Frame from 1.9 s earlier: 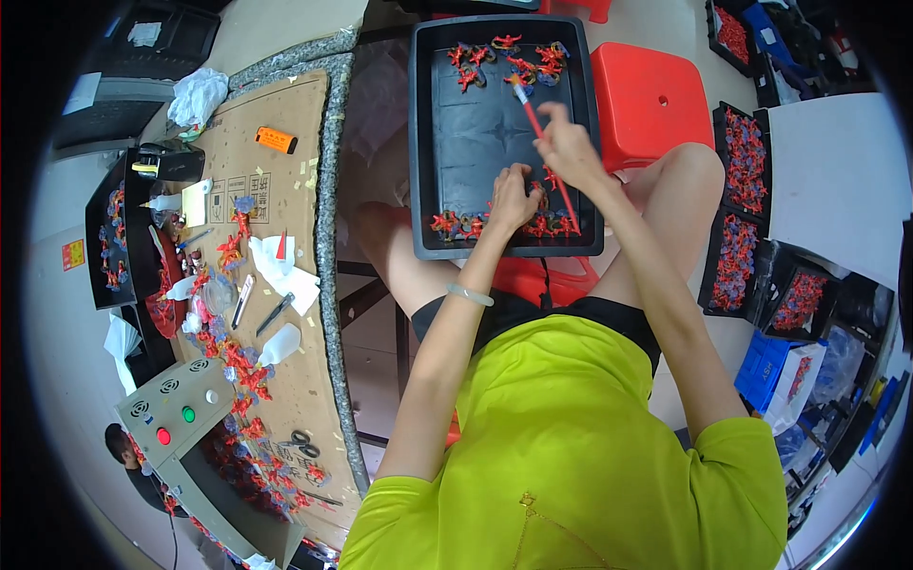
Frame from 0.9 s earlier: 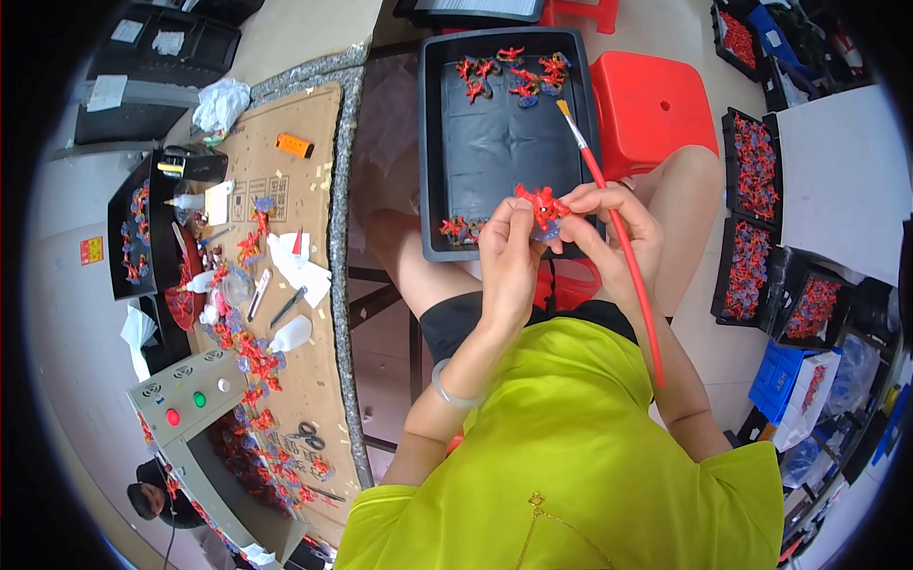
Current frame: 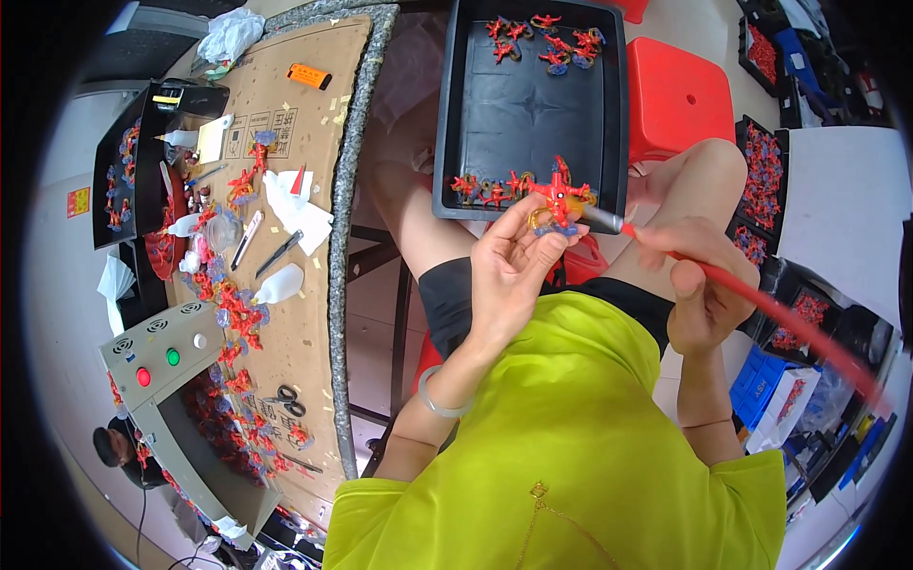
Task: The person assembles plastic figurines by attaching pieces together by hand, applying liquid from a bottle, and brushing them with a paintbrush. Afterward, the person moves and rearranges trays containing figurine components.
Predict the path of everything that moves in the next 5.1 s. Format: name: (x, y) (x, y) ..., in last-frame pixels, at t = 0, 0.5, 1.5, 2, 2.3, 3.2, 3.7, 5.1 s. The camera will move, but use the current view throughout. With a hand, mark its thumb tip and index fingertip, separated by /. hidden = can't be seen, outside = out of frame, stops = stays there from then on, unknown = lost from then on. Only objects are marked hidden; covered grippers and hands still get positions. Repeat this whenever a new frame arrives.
red-handled paintbrush: (735, 285) (742, 285) (649, 202) (666, 219) (730, 212) (762, 222) (677, 236) (639, 172)
red figurine on blue base: (559, 198) (555, 205) (574, 240) (580, 221) (566, 216) (566, 228) (571, 247) (571, 174)
left hand: (562, 235)/(548, 190) (562, 236)/(542, 195) (534, 225)/(582, 212) (562, 232)/(583, 213) (562, 236)/(570, 207) (551, 243)/(565, 227) (561, 257)/(547, 222) (548, 219)/(525, 174)
right hand: (671, 266)/(648, 234) (663, 264)/(644, 239) (604, 216)/(620, 210) (612, 207)/(628, 205) (731, 225)/(678, 181) (677, 193)/(667, 193) (587, 214)/(630, 211) (583, 153)/(602, 154)

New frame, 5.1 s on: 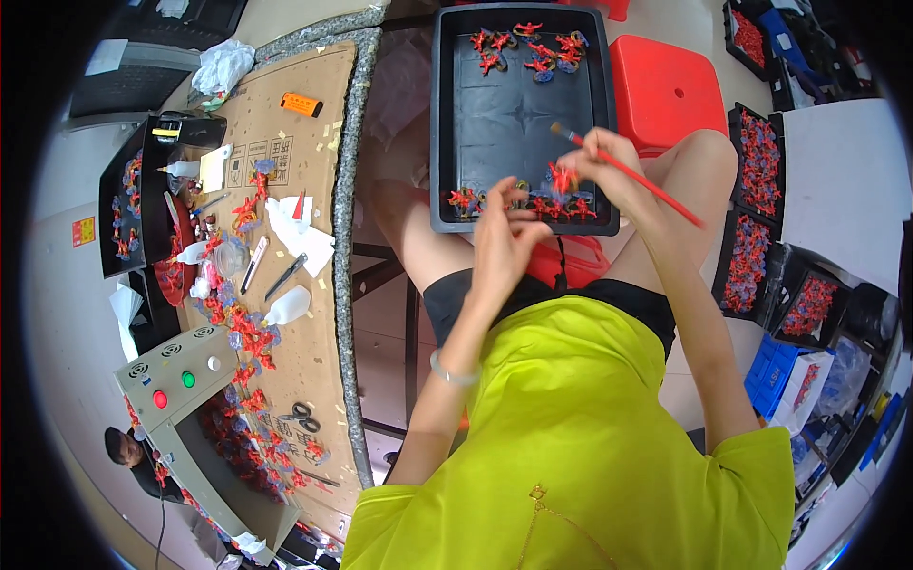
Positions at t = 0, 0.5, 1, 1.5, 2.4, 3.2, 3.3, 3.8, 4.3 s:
red-handled paintbrush: (628, 172) (650, 174) (683, 207) (719, 306) (658, 245) (739, 233) (739, 232) (674, 234) (659, 205)
red figurine on blue base: (561, 181) (562, 82) stops
red figurine on blue base: hidden (558, 177) (559, 172) (555, 225) (558, 228) (551, 214) (550, 214) (557, 224) (564, 223)
left hand: (542, 226)/(517, 184) (551, 184)/(562, 164) (577, 183)/(576, 174) (569, 237)/(566, 234) (575, 244)/(536, 216) (562, 255)/(547, 210) (563, 253)/(547, 211) (567, 256)/(561, 224) (555, 242)/(563, 214)
right hand: (572, 159)/(590, 158) (622, 137)/(632, 146) (650, 170)/(634, 155) (607, 265)/(613, 247) (590, 219)/(606, 215) (644, 249)/(633, 229) (649, 235)/(641, 229) (582, 200)/(606, 196) (592, 194)/(619, 192)

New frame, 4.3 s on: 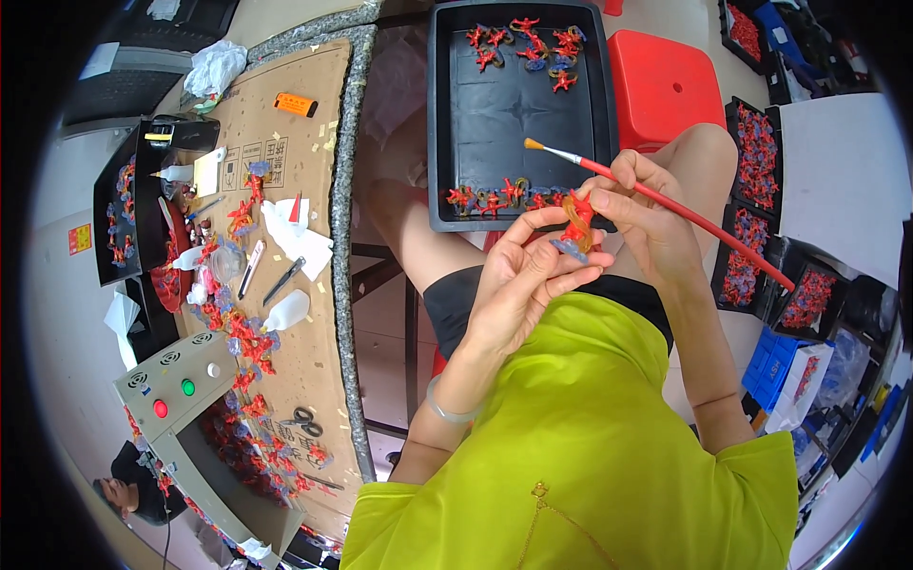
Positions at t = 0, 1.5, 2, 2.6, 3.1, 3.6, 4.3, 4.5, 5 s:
red-handled paintbrush: (666, 204) (624, 108) (659, 205) (629, 220) (721, 190) (732, 231) (674, 223) (671, 229) (672, 234)
red figurine on blue base: (576, 227) (582, 72) stops
red figurine on blue base: (514, 191) (514, 191) (523, 179) (569, 182) (545, 196) (552, 210) (569, 219) (561, 222) (559, 223)
left hand: (561, 242)/(567, 213) (516, 185)/(521, 165) (515, 181)/(522, 171) (538, 199)/(538, 166) (548, 224)/(549, 196) (551, 241)/(545, 209) (535, 218)/(562, 192) (555, 227)/(559, 201) (550, 227)/(561, 213)
right hand: (598, 193)/(625, 190) (601, 68)/(614, 72) (626, 161)/(633, 164) (577, 193)/(600, 189) (683, 175)/(645, 145) (626, 232)/(616, 221) (587, 188)/(595, 178) (580, 201)/(586, 188) (592, 215)/(595, 196)

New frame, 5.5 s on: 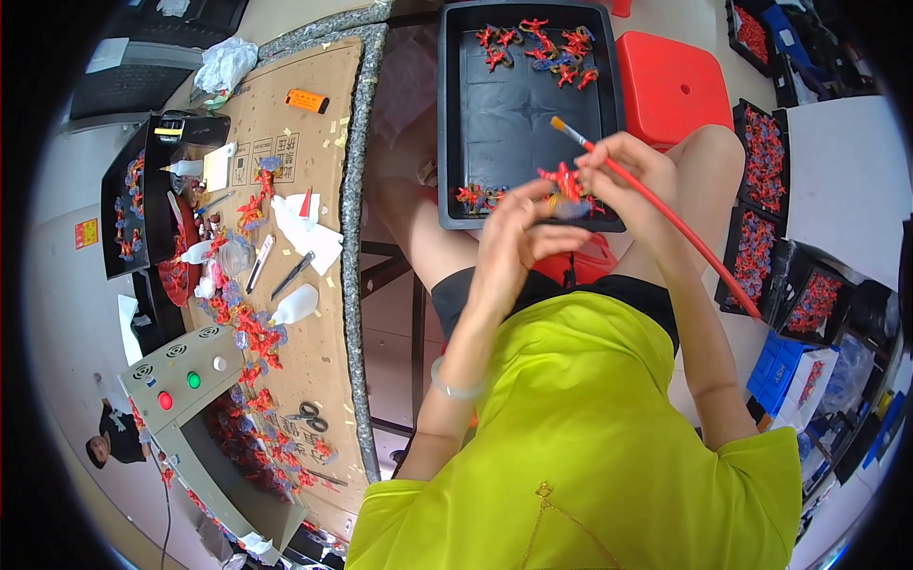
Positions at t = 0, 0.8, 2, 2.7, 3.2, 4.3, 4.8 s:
red-handled paintbrush: (663, 209) (677, 193) (748, 210) (695, 241) (688, 209) (682, 195) (604, 143)
red figurine on blue base: (566, 190) (585, 59) stops
red figurine on blue base: hidden (532, 192) (568, 199) (594, 204) (600, 223) (610, 219) (588, 91)
left hand: (536, 201)/(551, 185) (536, 191)/(536, 173) (592, 235)/(558, 203) (603, 242)/(583, 209) (618, 262)/(584, 208) (598, 241)/(591, 192) (506, 175)/(502, 157)
right hand: (591, 169)/(593, 162) (646, 145)/(646, 139) (666, 189)/(661, 185) (621, 206)/(650, 203) (611, 193)/(647, 183) (620, 196)/(658, 192) (593, 122)/(595, 120)

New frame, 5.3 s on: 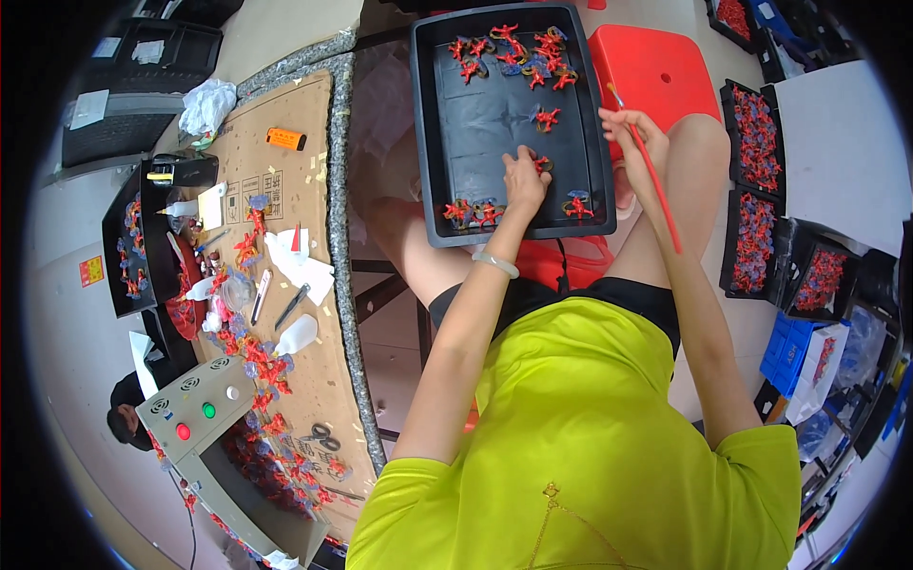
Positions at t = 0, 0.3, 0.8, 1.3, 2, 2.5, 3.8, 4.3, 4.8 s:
red-handled paintbrush: (649, 167) (670, 204) (707, 257) (706, 198) (664, 220) (727, 251) (220, 168) (182, 271) (719, 242)
red figurine on blue base: (539, 165) (533, 161) (521, 216) (520, 228) (538, 234) (526, 238) (389, 294) (332, 320) (480, 251)
left hand: (546, 175)/(528, 155) (537, 180)/(511, 152) (554, 233)/(511, 182) (559, 245)/(512, 191) (546, 241)/(555, 216) (537, 244)/(532, 230) (454, 267)/(451, 265) (391, 294)/(395, 277) (504, 250)/(517, 232)
right hand: (618, 120)/(615, 121) (630, 163)/(614, 152) (585, 241)/(577, 221) (639, 172)/(618, 160) (578, 206)/(578, 190) (613, 256)/(610, 242) (222, 232)/(225, 229) (180, 273)/(191, 265) (583, 260)/(583, 242)

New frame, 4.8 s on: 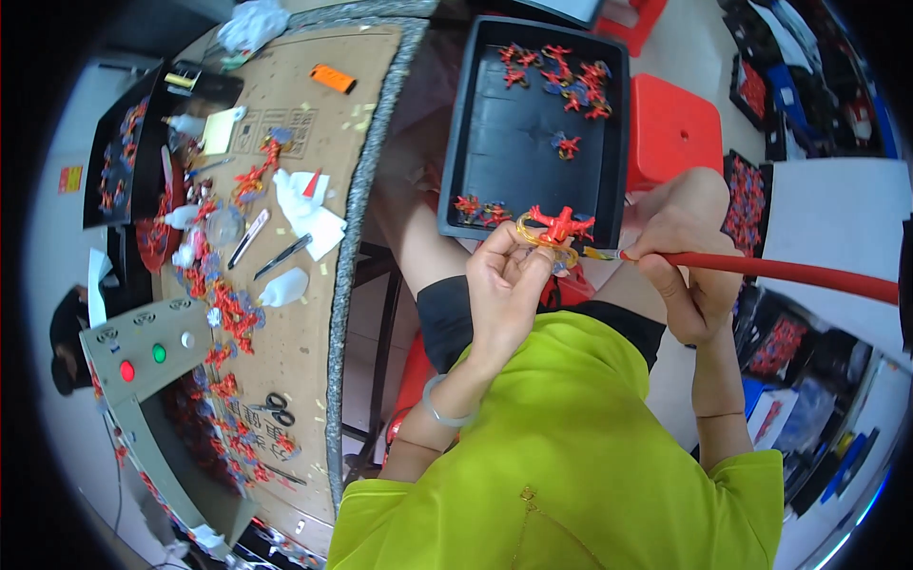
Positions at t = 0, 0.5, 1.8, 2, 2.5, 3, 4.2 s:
red-handled paintbrush: (756, 266) (764, 254) (677, 274) (671, 269) (632, 139) (686, 241) (731, 271)
red figurine on blue base: (556, 234) (598, 248) (586, 244) (581, 242) (614, 106) (571, 105) (571, 105)
left hand: (546, 245)/(560, 231) (577, 253)/(595, 250) (565, 256)/(560, 217) (563, 250)/(561, 218) (527, 206)/(531, 190) (570, 220)/(579, 206) (602, 256)/(571, 225)
right hand: (649, 261)/(643, 248) (671, 216)/(670, 210) (618, 231)/(642, 246) (609, 227)/(634, 240) (624, 109)/(630, 115) (669, 197)/(675, 207) (711, 255)/(672, 221)

